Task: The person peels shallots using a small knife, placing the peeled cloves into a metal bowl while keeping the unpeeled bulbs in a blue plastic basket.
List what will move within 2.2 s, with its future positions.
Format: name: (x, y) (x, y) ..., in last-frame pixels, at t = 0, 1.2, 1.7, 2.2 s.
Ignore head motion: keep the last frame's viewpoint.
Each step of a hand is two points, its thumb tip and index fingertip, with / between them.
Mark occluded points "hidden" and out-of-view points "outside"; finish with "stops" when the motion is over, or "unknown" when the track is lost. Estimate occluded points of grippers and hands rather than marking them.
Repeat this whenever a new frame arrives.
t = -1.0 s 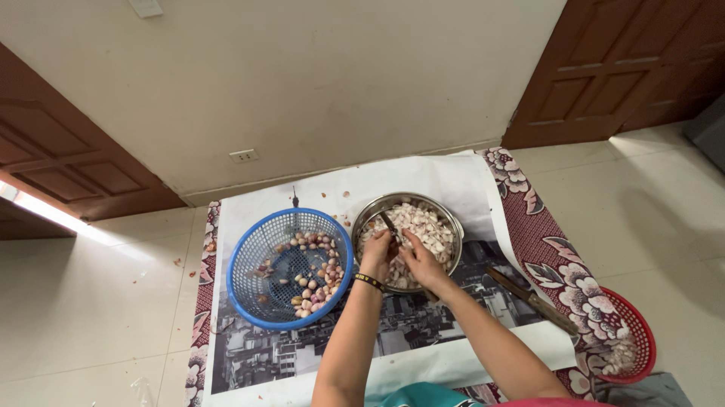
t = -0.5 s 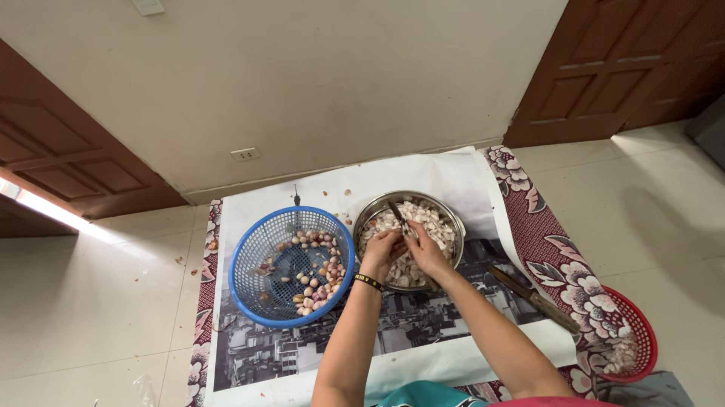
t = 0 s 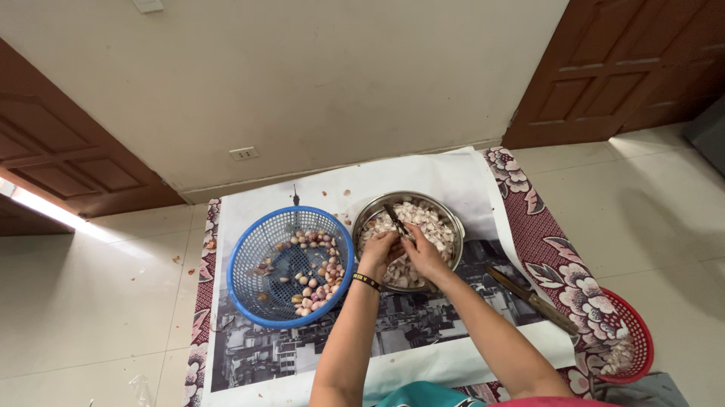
small knife with dark blade: (404, 234) (411, 240) (419, 248) (416, 252)
left hand: (394, 233)/(398, 233) (369, 227)/(369, 224) (323, 269)/(319, 266) (336, 234)/(332, 231)
right hand: (401, 238)/(403, 221) (412, 243)/(410, 233) (419, 241)/(412, 246) (418, 244)/(412, 251)

